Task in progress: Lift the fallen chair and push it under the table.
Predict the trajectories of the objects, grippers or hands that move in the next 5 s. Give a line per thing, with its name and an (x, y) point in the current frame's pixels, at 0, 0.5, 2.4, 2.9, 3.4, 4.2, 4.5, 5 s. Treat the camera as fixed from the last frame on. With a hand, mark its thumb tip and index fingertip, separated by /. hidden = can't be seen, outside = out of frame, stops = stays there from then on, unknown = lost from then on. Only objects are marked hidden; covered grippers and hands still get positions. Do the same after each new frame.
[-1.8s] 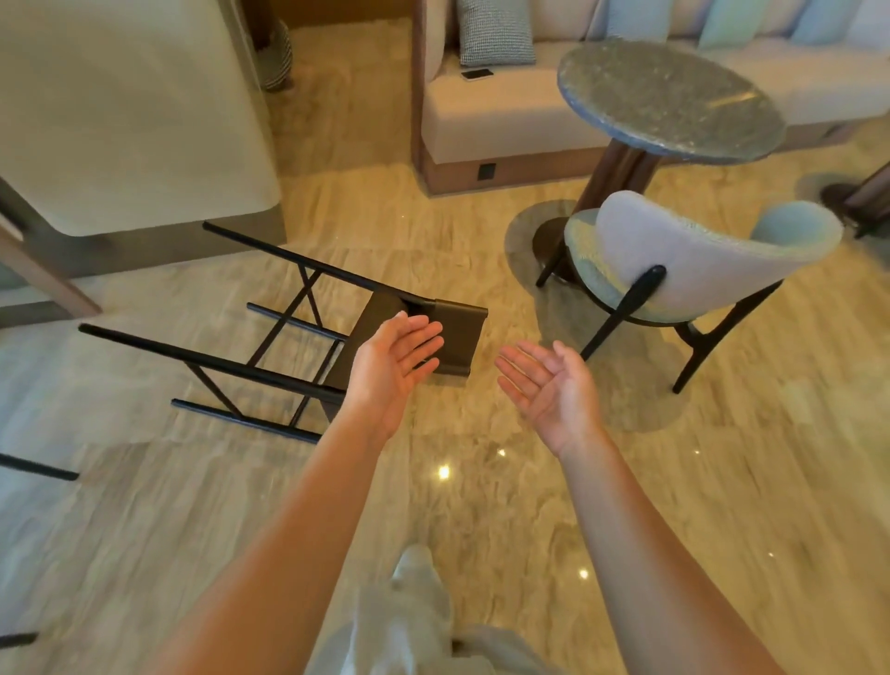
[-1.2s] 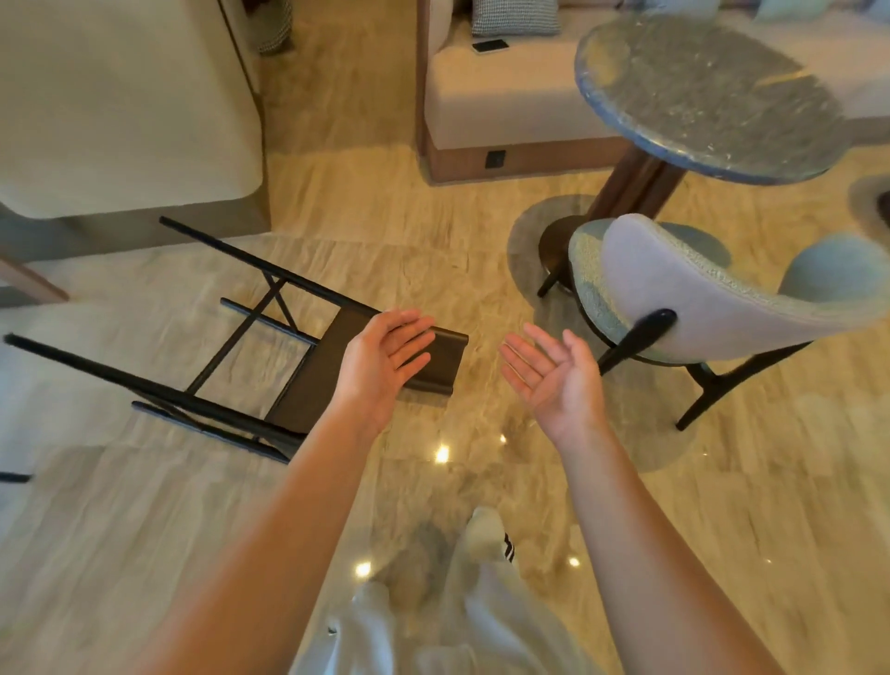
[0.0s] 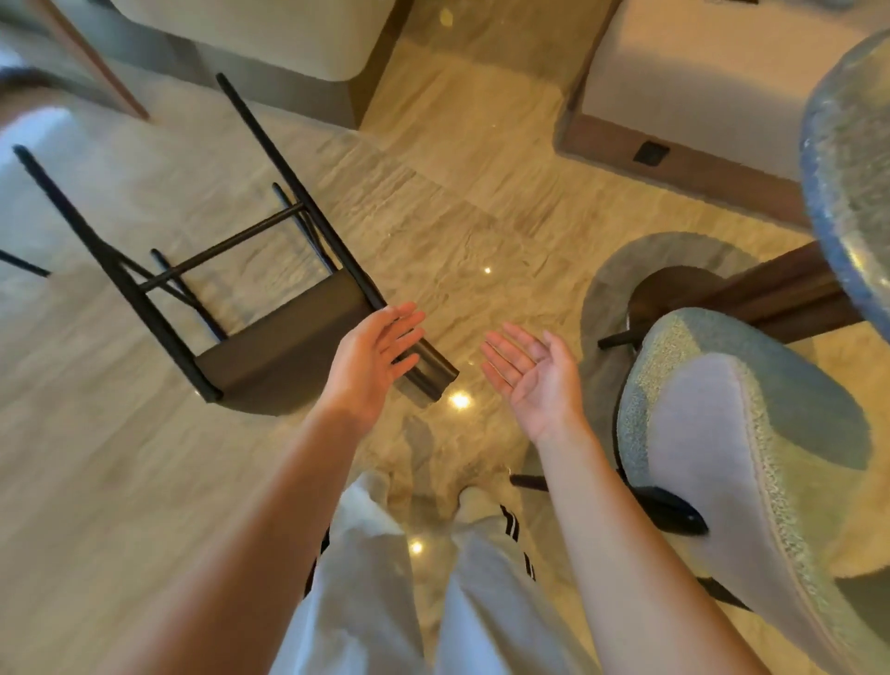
brown leather bar stool with black legs: (275, 341) (275, 341) (313, 348) (311, 346) (256, 340) (125, 281) (104, 238) (82, 170)
left hand: (388, 310)/(416, 305) (410, 363)/(425, 349) (445, 398)/(416, 380) unknown
right hand: (544, 332)/(503, 329) (526, 348)/(495, 353) (431, 378)/(431, 389) (426, 373)/(429, 389) (389, 374)/(397, 396) (239, 298)/(258, 318) (206, 231)/(228, 245) (165, 111)/(155, 100)

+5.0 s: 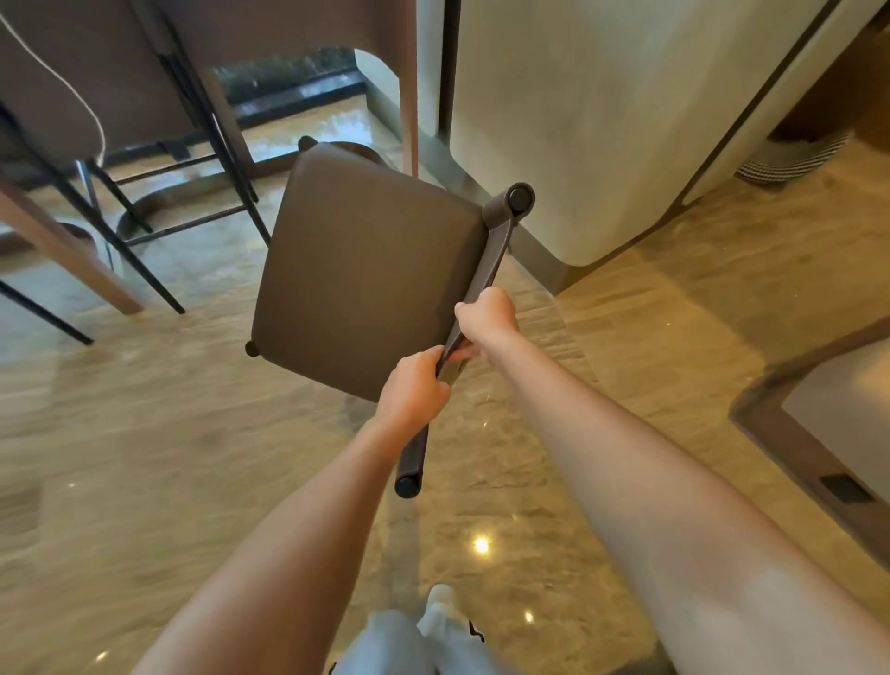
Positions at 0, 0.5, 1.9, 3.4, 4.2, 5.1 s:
brown leather bar stool with black legs: (378, 285) (395, 231) (481, 95) (522, 60) (534, 65) (537, 64)
left hand: (428, 383)/(448, 355) (458, 307)/(471, 278) (531, 135)/(531, 131) (558, 66)/(553, 74) (574, 38)/(589, 51) (536, 43)/(536, 50)
right hand: (463, 312)/(464, 311) (490, 241)/(490, 233) (549, 88)/(551, 87) (564, 53)/(565, 55) (562, 39)/(560, 65) (545, 35)/(541, 34)

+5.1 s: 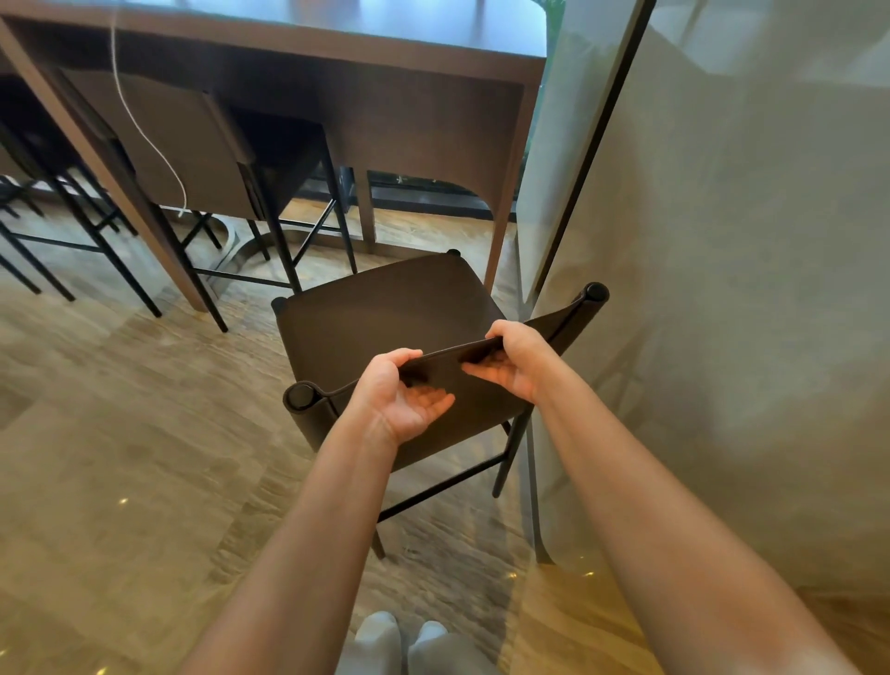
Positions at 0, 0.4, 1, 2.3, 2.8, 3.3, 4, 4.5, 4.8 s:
brown leather bar stool with black legs: (431, 376) (425, 361) (393, 297) (394, 247) (380, 220) (376, 178) (377, 131) (373, 123) (369, 121)
left hand: (424, 357)/(436, 360) (404, 277)/(403, 305) (382, 223)/(378, 229) (324, 128)/(329, 179) (333, 153)/(336, 158) (340, 119)/(343, 120) (355, 84)/(355, 76) (359, 72)/(362, 71) (354, 79)/(356, 76)
right hand: (481, 341)/(478, 337) (450, 284)/(452, 281) (415, 217)/(420, 213) (409, 164)/(414, 169) (399, 143)/(402, 148) (406, 121)/(407, 121) (409, 92)/(412, 87) (411, 81)/(417, 77) (407, 87)/(410, 82)

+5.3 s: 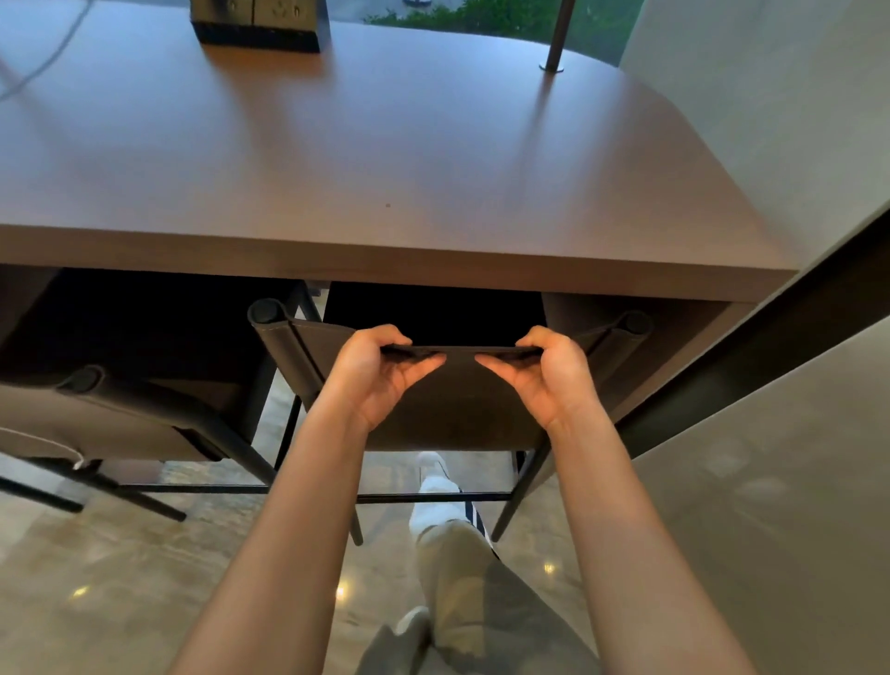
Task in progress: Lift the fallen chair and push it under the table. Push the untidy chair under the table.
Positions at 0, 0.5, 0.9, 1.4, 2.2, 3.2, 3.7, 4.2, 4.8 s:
brown leather bar stool with black legs: (448, 404) (445, 409) (437, 412) (441, 422) (434, 425) (417, 407) (417, 414) (424, 401) (424, 401)
left hand: (414, 344)/(424, 330) (423, 354)/(435, 337) (406, 385)/(413, 355) (412, 405)/(423, 380) (394, 415)/(384, 388) (360, 380)/(364, 361) (362, 383)/(364, 364) (312, 433)/(323, 437) outside
right hand: (506, 345)/(515, 337) (513, 351)/(511, 330) (497, 388)/(490, 373) (505, 404)/(504, 381) (504, 410)/(505, 381) (470, 387)/(475, 361) (471, 390)/(472, 364) (482, 436)/(467, 443) (329, 649)/(285, 656)

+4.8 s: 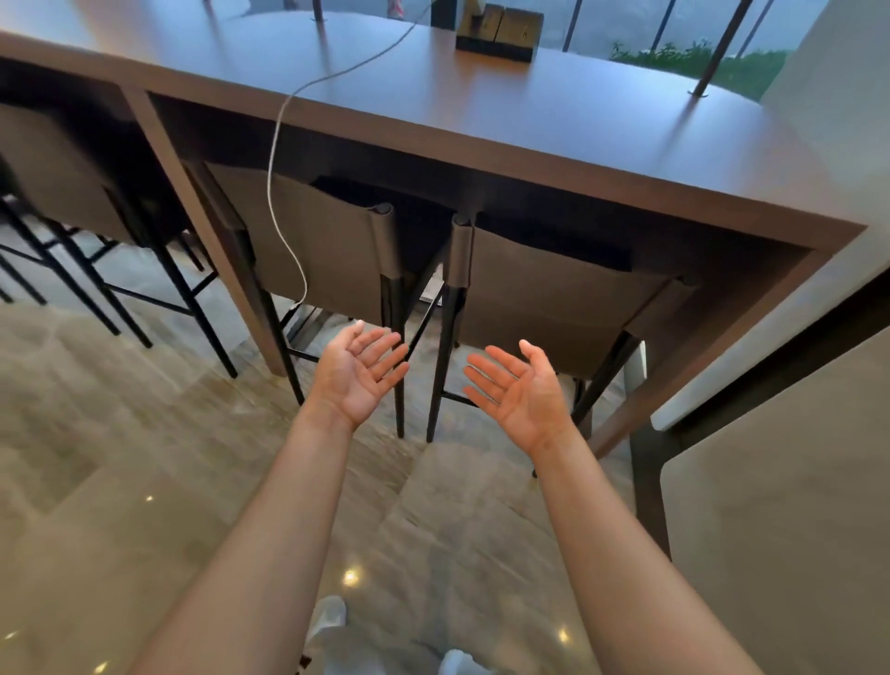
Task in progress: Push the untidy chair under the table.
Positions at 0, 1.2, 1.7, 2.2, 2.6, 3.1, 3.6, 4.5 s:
brown leather bar stool with black legs: (320, 257) (320, 257) (329, 257) (338, 256) (338, 261) (336, 265) (345, 265) (345, 265)
left hand: (364, 325)/(392, 331) (210, 171)/(227, 204) (244, 176)/(248, 179) (255, 180)/(255, 176) (251, 182)/(253, 178) (243, 181)/(248, 177) (240, 158)/(255, 183) outside/(26, 197)
right hand: (517, 343)/(486, 351) (342, 197)/(358, 238) (344, 213)/(344, 212) (355, 209)/(355, 207) (353, 211)/(352, 207) (345, 212)/(348, 212) (340, 190)/(356, 233) (140, 191)/(125, 208)

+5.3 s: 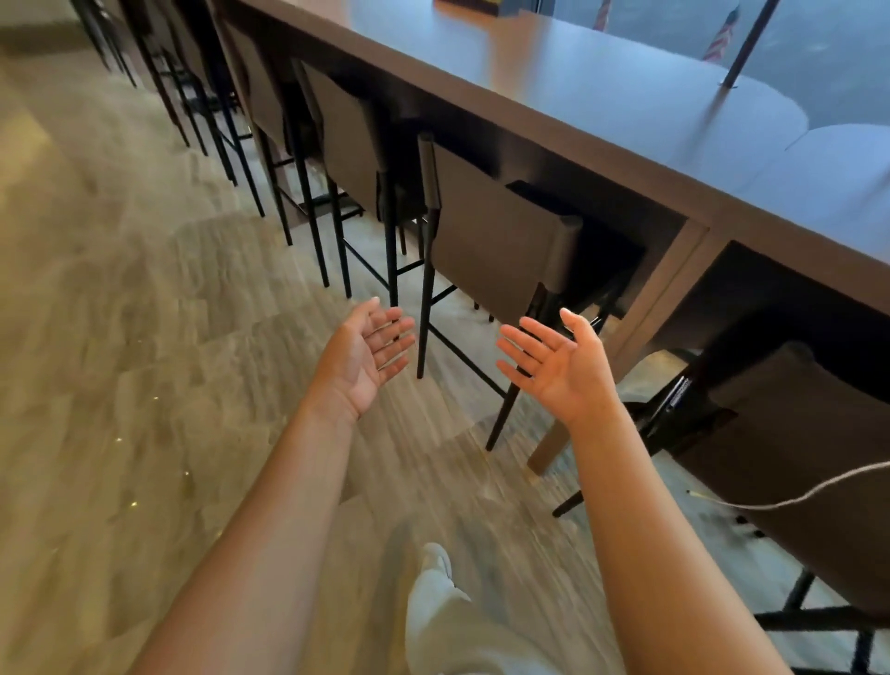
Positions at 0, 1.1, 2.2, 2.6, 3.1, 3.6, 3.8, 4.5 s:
brown leather bar stool with black legs: (501, 250) (501, 250) (487, 236) (483, 234) (478, 227) stops
left hand: (379, 299)/(405, 312) (431, 143)/(427, 179) (453, 164)/(457, 158) (455, 173)/(456, 164) (458, 168)/(459, 162) (458, 155)/(460, 169) (454, 158)/(459, 165) (309, 138)/(316, 143)
right hand: (556, 311)/(519, 321) (508, 193)/(511, 237) (507, 204)/(515, 201) (510, 211)/(518, 207) (513, 209)/(518, 213) (516, 187)/(529, 221) (504, 182)/(511, 219) (357, 156)/(358, 186)

